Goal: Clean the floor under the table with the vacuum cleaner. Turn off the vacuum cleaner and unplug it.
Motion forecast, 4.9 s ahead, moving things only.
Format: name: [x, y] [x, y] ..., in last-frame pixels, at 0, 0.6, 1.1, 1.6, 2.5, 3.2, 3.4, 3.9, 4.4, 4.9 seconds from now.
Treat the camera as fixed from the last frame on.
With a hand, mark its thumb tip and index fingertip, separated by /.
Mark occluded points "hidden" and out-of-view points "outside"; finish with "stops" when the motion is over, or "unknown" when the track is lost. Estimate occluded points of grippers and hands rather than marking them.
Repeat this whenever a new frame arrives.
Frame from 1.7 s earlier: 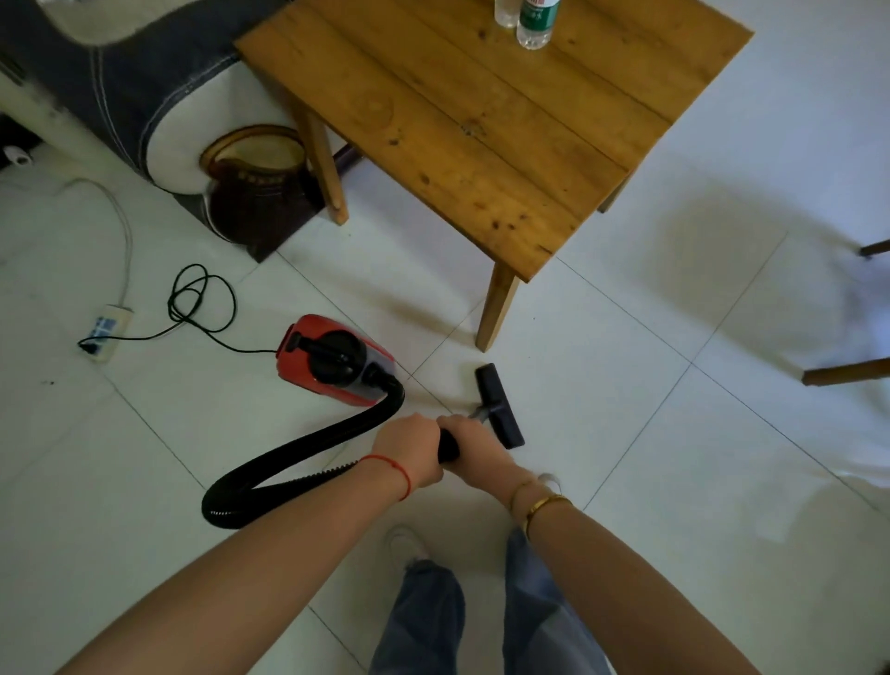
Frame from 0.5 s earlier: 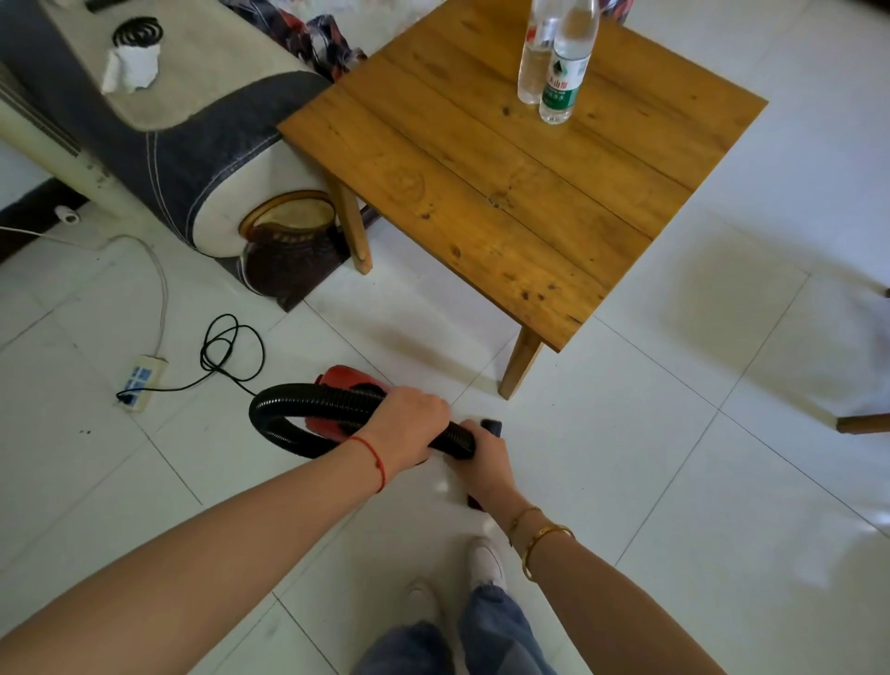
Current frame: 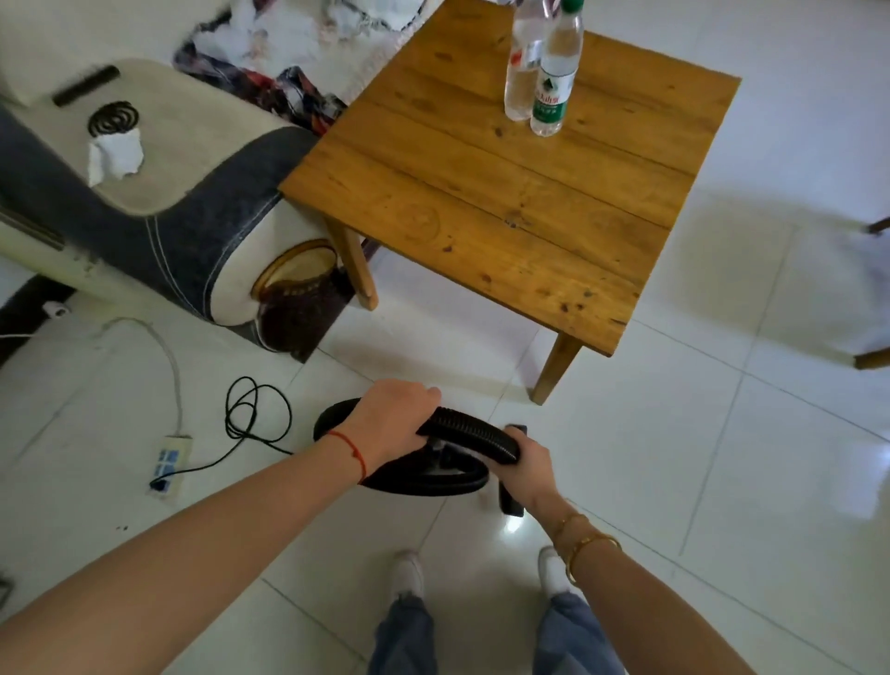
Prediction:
red and black vacuum cleaner: [410, 452] [410, 452] [410, 452] [410, 452] [410, 452] [410, 452] [410, 452] [405, 451] [372, 420] [324, 385]
black ribbed vacuum hose with wand and nozzle: [431, 438] [421, 402] [396, 390] [412, 378] [386, 376] [386, 396] [386, 396] [386, 387] [315, 330] [246, 251]
left hand: [435, 423]/[433, 403] [355, 446]/[338, 446] [389, 459]/[376, 455] [412, 481]/[401, 470] [367, 462]/[364, 436] [359, 461]/[362, 436] [366, 461]/[366, 441] [409, 454]/[406, 438] [364, 415]/[362, 400] [307, 371]/[301, 360]
right hand: [486, 459]/[491, 450] [484, 438]/[491, 423] [411, 490]/[454, 432] [407, 470]/[456, 432] [425, 442]/[439, 421] [426, 438]/[435, 416] [425, 437]/[434, 417] [427, 436]/[434, 414] [368, 375]/[366, 354] [296, 293]/[294, 272]

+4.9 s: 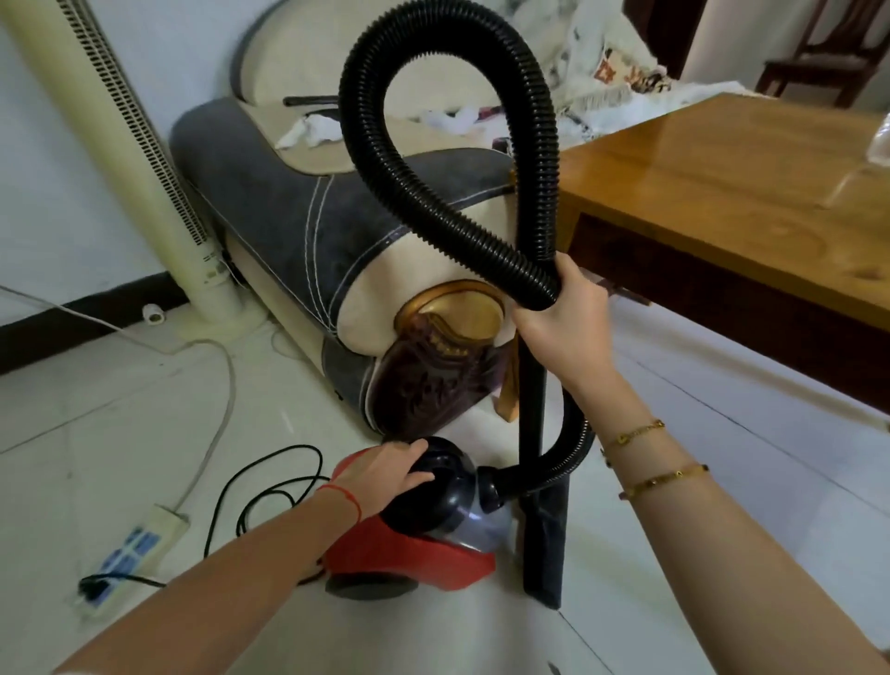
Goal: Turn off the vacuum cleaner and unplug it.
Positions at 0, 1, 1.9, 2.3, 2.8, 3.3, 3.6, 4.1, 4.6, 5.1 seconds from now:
red and black vacuum cleaner: [414, 515] [434, 500] [443, 479] stops
black ribbed vacuum hose with wand and nozzle: [466, 202] [430, 249] [413, 305] stops
black power cord with plug: [264, 501] [264, 501] [264, 501] [264, 501] [282, 489] [281, 490] [278, 487] [263, 520] [303, 516] [298, 519]
left hand: [433, 469]/[424, 449] [431, 452]/[421, 412] [90, 573]/[96, 532] [47, 616]/[23, 585] [86, 602]/[53, 577] [82, 607]/[64, 575] [84, 605]/[64, 575] [88, 598]/[64, 576] [255, 548]/[227, 539] [231, 550]/[223, 562]
right hand: [516, 297]/[527, 259] [439, 318]/[507, 257] [176, 478]/[182, 448] [85, 549]/[108, 530] [74, 572]/[95, 566] [72, 581]/[84, 578] [73, 577]/[87, 580] [124, 469]/[140, 483] [276, 457]/[290, 475] [289, 491]/[305, 496]

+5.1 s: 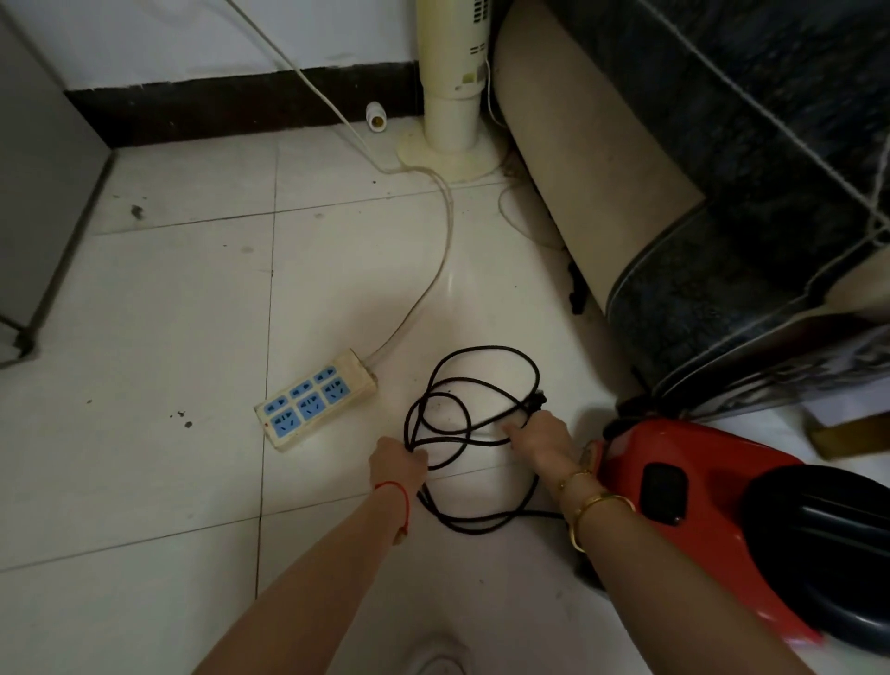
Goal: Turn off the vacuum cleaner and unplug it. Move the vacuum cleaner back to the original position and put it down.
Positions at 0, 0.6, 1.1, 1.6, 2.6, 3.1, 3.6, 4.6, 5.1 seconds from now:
red and black vacuum cleaner: [751, 529] [751, 529] [751, 529] [751, 529] [699, 526] [696, 527] [713, 618] hidden hidden
black power cord with plug: [473, 431] [462, 423] [608, 410] [657, 382] [637, 380] [623, 380] [657, 469] hidden hidden
left hand: [421, 451]/[407, 457] [444, 427]/[449, 429] [754, 470]/[708, 456] [874, 521]/[842, 502] [867, 561]/[848, 492] [870, 551]/[849, 513] outside unknown
right hand: [509, 421]/[520, 432] [534, 424]/[532, 439] outside/[846, 494] outside outside outside outside unknown

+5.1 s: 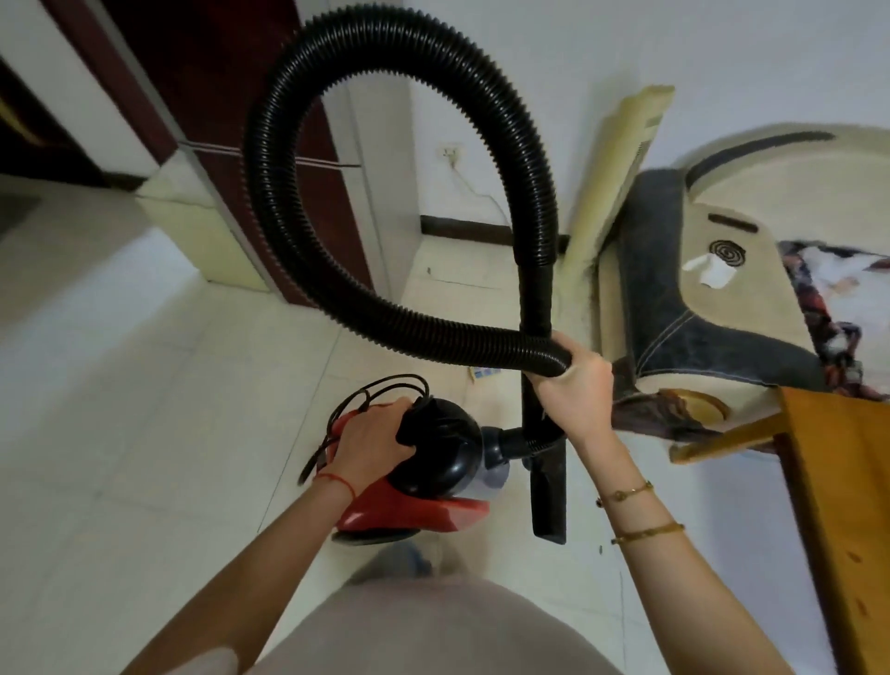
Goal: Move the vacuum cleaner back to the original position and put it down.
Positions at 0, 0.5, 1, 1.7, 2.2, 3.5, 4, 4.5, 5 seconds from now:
red and black vacuum cleaner: [413, 469] [252, 465] [15, 465] outside outside outside outside outside outside
black ribbed vacuum hose with wand and nozzle: [417, 237] [62, 257] outside outside outside outside outside outside outside
black power cord with plug: [359, 408] [132, 444] outside outside outside outside outside outside outside
left hand: [413, 438]/[414, 417] [205, 433]/[197, 403] outside outside outside outside outside outside outside
right hand: [527, 364]/[528, 336] [247, 314]/[238, 285] outside outside outside outside outside outside outside

